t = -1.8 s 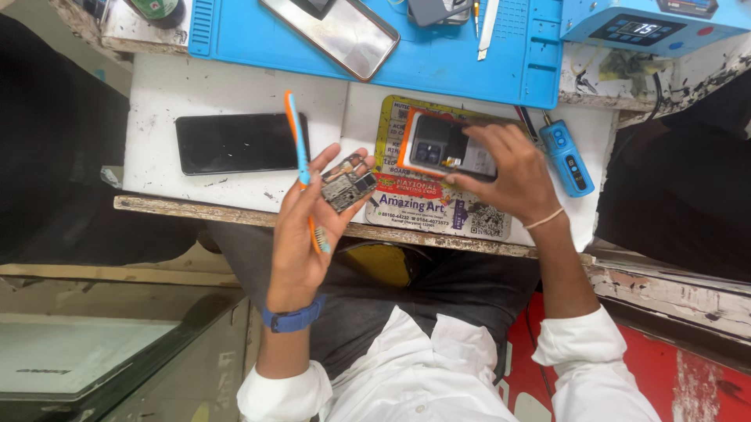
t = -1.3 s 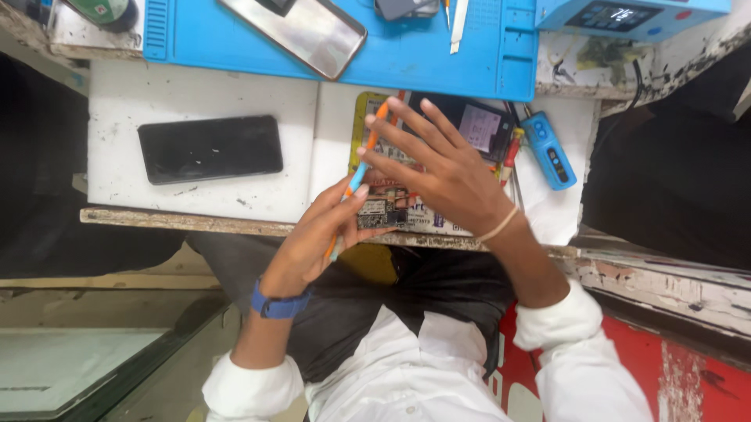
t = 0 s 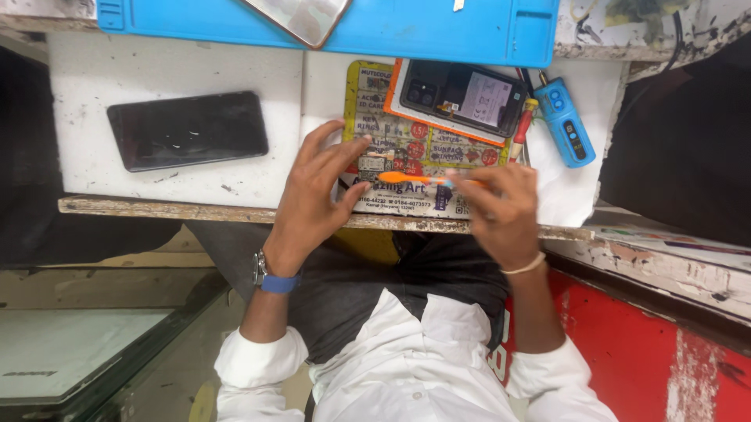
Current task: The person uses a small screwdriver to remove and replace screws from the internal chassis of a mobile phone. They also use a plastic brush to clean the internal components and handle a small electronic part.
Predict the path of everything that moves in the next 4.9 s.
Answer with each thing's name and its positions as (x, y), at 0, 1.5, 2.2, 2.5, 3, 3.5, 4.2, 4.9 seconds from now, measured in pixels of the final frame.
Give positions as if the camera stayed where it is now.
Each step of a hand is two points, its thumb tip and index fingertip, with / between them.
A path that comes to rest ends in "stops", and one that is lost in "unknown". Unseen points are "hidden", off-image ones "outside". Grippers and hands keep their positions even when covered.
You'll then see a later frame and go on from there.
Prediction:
orange and blue toothbrush: (444, 182) (429, 183) (450, 178) (444, 173) (423, 181) (446, 172) (433, 178) (437, 195)
left hand: (367, 188)/(370, 136) (368, 190)/(372, 136) (343, 182)/(364, 163) (341, 184)/(364, 163) (341, 183)/(366, 163) (363, 185)/(364, 166) (371, 185)/(352, 115) (372, 184)/(367, 159)
right hand: (467, 189)/(447, 173) (451, 196)/(433, 175) (465, 185)/(452, 166) (459, 179)/(447, 160) (443, 190)/(426, 173) (461, 185)/(451, 161) (453, 188)/(435, 168) (459, 208)/(445, 189)

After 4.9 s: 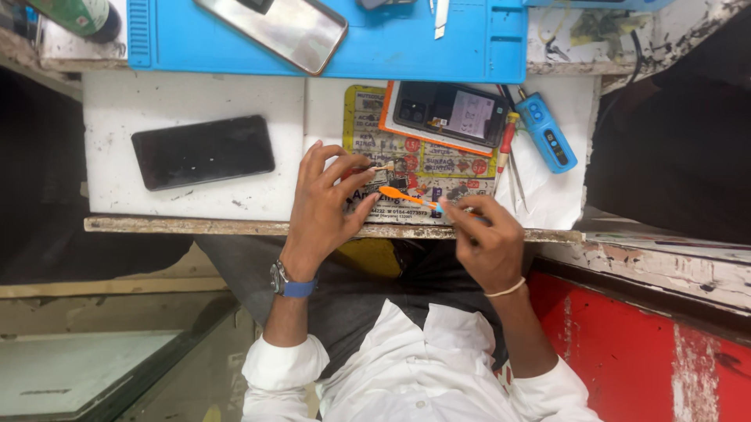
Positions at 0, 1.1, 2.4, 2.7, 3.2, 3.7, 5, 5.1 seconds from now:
orange and blue toothbrush: (437, 207) (436, 206) (453, 202) (451, 202) (464, 190) (441, 193) (432, 194) (417, 198)
left hand: (375, 198)/(370, 175) (369, 195)/(372, 174) (349, 198)/(371, 175) (347, 197)/(371, 174) (346, 197)/(368, 174) (345, 194)/(370, 173) (372, 195)/(362, 143) (370, 196)/(362, 142)
right hand: (458, 220)/(443, 201) (457, 220)/(442, 201) (469, 211)/(456, 190) (472, 209)/(456, 191) (481, 198)/(468, 178) (467, 201)/(445, 183) (451, 210)/(440, 190) (436, 215)/(423, 195)

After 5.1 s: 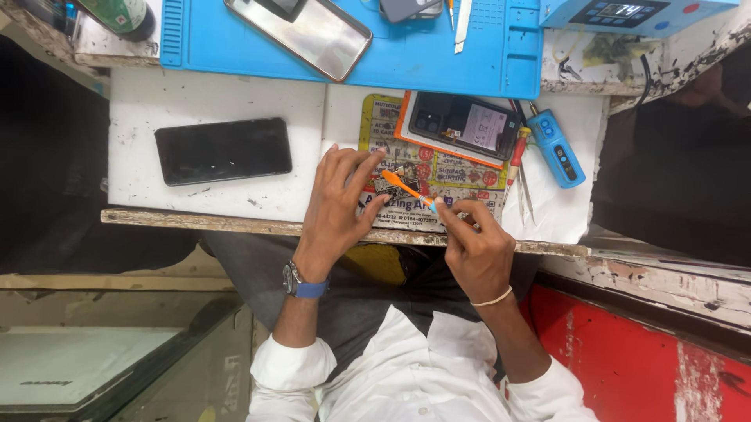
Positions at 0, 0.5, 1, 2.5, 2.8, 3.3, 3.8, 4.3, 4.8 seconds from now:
orange and blue toothbrush: (431, 204) (419, 207) (437, 209) (434, 206) (441, 203) (440, 202) (464, 205) (464, 202) (458, 199)
left hand: (385, 200)/(381, 148) (386, 201)/(381, 148) (388, 202)/(386, 166) (377, 209)/(389, 181) (375, 208)/(398, 175) (375, 206)/(401, 167) (368, 211)/(398, 166) (368, 211)/(397, 164) (390, 205)/(399, 164)
right hand: (449, 221)/(437, 201) (438, 219)/(426, 203) (453, 219)/(442, 201) (459, 219)/(443, 201) (466, 213)/(449, 199) (464, 215)/(449, 198) (485, 215)/(468, 195) (484, 211)/(468, 193) (476, 211)/(465, 192)

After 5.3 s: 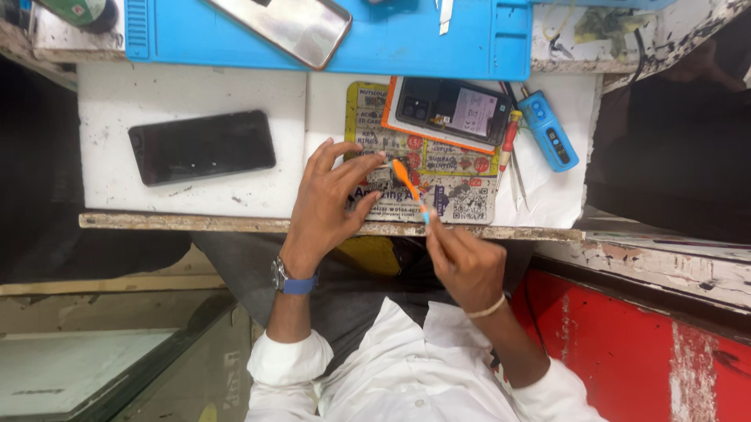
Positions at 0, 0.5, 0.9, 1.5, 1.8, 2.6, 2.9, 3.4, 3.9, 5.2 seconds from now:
orange and blue toothbrush: (425, 215) (420, 240) (421, 228) (430, 234) (423, 235) (440, 234) (433, 227) (443, 223) (461, 191) (454, 194)
left hand: (380, 196)/(383, 153) (379, 198)/(383, 155) (383, 201)/(385, 158) (380, 201)/(383, 159) (381, 201)/(384, 158) (381, 198)/(385, 158) (383, 198)/(385, 158) (363, 195)/(380, 155) (352, 193)/(380, 153) (372, 192)/(376, 148)
right hand: (432, 230)/(431, 210) (428, 255)/(426, 240) (425, 241)/(426, 226) (435, 244)/(436, 229) (431, 247)/(430, 233) (444, 246)/(446, 232) (437, 239)/(440, 222) (455, 234)/(449, 220) (479, 199)/(468, 181) (465, 200)/(459, 184)

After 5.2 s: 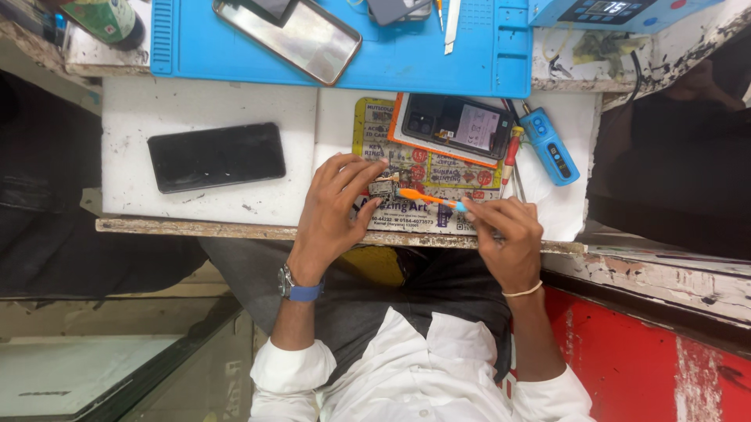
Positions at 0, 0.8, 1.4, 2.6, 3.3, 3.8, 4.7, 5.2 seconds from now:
orange and blue toothbrush: (458, 206) (450, 200) (456, 204) (462, 196) (431, 197) (431, 196) (430, 197) (453, 196)
left hand: (378, 203)/(383, 160) (355, 206)/(380, 159) (355, 205)/(380, 160) (357, 200)/(381, 161) stops
right hand: (468, 212)/(463, 196) (459, 205)/(454, 194) (466, 208)/(459, 192) (476, 201)/(470, 187) (448, 208)/(439, 191) (451, 205)/(439, 190) (445, 205)/(436, 189) (465, 200)/(462, 186)

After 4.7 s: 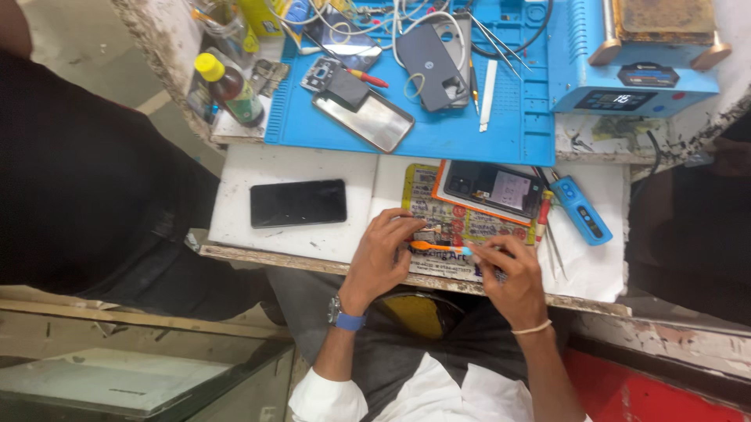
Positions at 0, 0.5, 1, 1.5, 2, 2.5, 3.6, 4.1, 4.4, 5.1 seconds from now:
orange and blue toothbrush: (464, 251) (485, 252) (481, 255) (481, 263) (485, 268) (492, 266) (473, 246) (462, 242) (466, 240) (486, 243)
left hand: (402, 249)/(422, 220) (401, 247)/(422, 218) (400, 247)/(422, 217) (401, 248)/(423, 217) (401, 248)/(421, 219) (403, 246)/(423, 217) (405, 247)/(424, 215) (411, 252)/(421, 202) (413, 252)/(421, 202) (408, 252)/(414, 205)
right hand: (478, 260)/(469, 244) (497, 256)/(493, 243) (489, 259)/(484, 245) (497, 278)/(489, 257) (502, 280)/(491, 259) (509, 277)/(498, 258) (493, 260)/(480, 238) (491, 258)/(469, 237) (489, 250)/(472, 233) (509, 254)/(492, 234)

